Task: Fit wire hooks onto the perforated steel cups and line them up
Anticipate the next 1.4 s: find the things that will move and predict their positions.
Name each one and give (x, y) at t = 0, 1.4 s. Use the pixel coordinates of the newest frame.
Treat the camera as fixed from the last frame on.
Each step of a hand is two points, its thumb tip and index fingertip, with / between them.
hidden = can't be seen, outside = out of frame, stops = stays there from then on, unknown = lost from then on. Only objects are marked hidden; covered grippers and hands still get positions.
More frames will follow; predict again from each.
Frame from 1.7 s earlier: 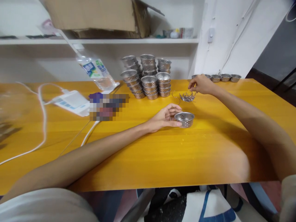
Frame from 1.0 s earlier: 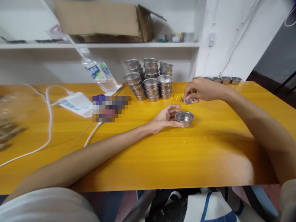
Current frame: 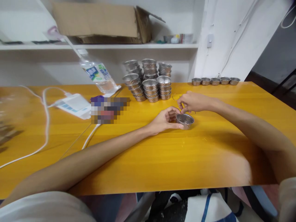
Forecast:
perforated steel cup: (185, 121) (173, 112)
curved wire hook: (181, 113) (174, 106)
left hand: (184, 127)/(180, 115) (176, 115)/(175, 108)
right hand: (182, 112)/(182, 111) (170, 108)/(180, 108)

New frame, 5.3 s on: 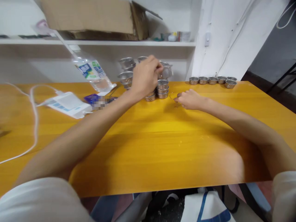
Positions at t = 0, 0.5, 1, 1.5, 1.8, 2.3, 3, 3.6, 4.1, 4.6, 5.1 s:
perforated steel cup: (165, 70) (176, 121) (173, 122) (173, 124) (172, 124) (172, 124) (171, 124) (170, 122) stops
curved wire hook: hidden (179, 101) (177, 113) (176, 115) (177, 114) (176, 114) (174, 113) (171, 120) (170, 118) (169, 118) (167, 115)
left hand: (162, 73)/(162, 76) (175, 130)/(168, 123) (173, 127)/(169, 117) (174, 130)/(175, 120) (176, 132)/(173, 116) (177, 132)/(173, 117) (176, 132)/(172, 119) (176, 130)/(175, 120) (175, 128)/(174, 119) stops
right hand: (181, 100)/(182, 100) (184, 101)/(180, 104) (180, 112)/(182, 116) (178, 111)/(178, 115) (180, 112)/(179, 116) (181, 112)/(180, 117) (180, 112)/(178, 117) (175, 119)/(169, 121) (173, 114)/(169, 118) (172, 114)/(169, 118) (168, 113)/(164, 115)

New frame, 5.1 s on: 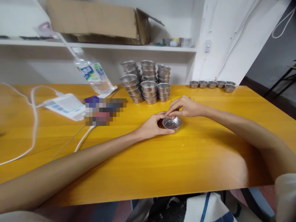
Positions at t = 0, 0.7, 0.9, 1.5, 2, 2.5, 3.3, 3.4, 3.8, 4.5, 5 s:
perforated steel cup: (172, 123) (170, 122) (170, 120) (168, 119) (168, 118) (168, 119) stops
curved wire hook: (168, 118) (168, 116) (169, 114) (167, 112) (170, 111) (170, 112) (164, 114) (161, 117) (162, 118) (166, 115) (167, 103)
left hand: (175, 132)/(176, 120) (175, 130)/(173, 120) (174, 128)/(169, 117) (173, 127)/(166, 112) (173, 126)/(165, 112) (174, 126)/(167, 114) (175, 125)/(174, 117) (175, 125)/(174, 117) (175, 126)/(173, 119) (175, 126)/(171, 120) (175, 126)/(170, 118)
right hand: (169, 116)/(165, 118) (174, 113)/(174, 116) (174, 113)/(171, 115) (174, 110)/(169, 112) (176, 113)/(170, 116) (176, 110)/(171, 114) (165, 113)/(165, 113) (165, 115)/(162, 113) (165, 119)/(163, 117) (166, 115)/(169, 110) (167, 109)/(168, 109)

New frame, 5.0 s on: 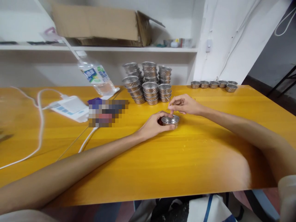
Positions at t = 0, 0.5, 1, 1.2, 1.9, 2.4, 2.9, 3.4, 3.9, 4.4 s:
curved wire hook: (168, 104) (171, 104) (172, 111) (171, 112) (171, 115) (167, 118) (173, 117) stops
right hand: (168, 110)/(170, 109) (169, 108)/(173, 110) (170, 108)/(173, 111) (174, 108)/(173, 113) (177, 110)/(171, 115) (169, 116)/(168, 116) (174, 124)/(177, 120) (171, 119)/(180, 118) (171, 124)/(182, 117) (171, 125)/(183, 117)

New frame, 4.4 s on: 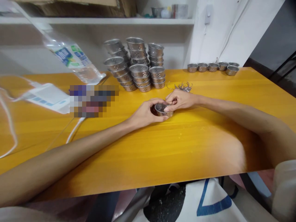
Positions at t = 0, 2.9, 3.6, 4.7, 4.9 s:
perforated steel cup: (163, 110) (226, 70) stops
perforated steel cup: (139, 71) (138, 68) (173, 99) (182, 130) (183, 131)
left hand: (169, 117)/(168, 106) (143, 74)/(142, 71) (169, 108)/(170, 108) (177, 140)/(182, 111) (180, 143)/(185, 111)
right hand: (164, 113)/(178, 104) (176, 90)/(173, 92) (176, 100)/(178, 102) (195, 121)/(188, 123) (195, 119)/(190, 121)

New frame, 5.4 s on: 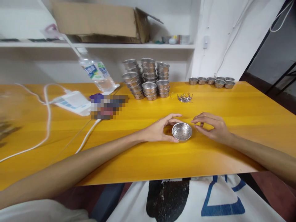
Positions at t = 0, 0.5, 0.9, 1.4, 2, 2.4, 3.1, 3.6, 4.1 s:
perforated steel cup: (182, 132) (184, 130) (186, 133) (187, 131) (180, 126) (182, 125) (178, 128) stops
curved wire hook: (192, 124) (186, 121) (185, 125) (186, 122) (187, 117) (189, 123) (183, 123) stops
left hand: (178, 143)/(185, 116) (183, 142)/(186, 118) (179, 141)/(183, 120) (181, 137)/(183, 124) (184, 135)/(185, 123) (183, 133)/(185, 124) (181, 138)/(186, 124) stops
right hand: (197, 126)/(190, 125) (188, 118)/(184, 119) (187, 121)/(183, 122) (189, 119)/(185, 122) (187, 114)/(184, 116) (191, 112)/(195, 124) (183, 127)/(188, 134) stops

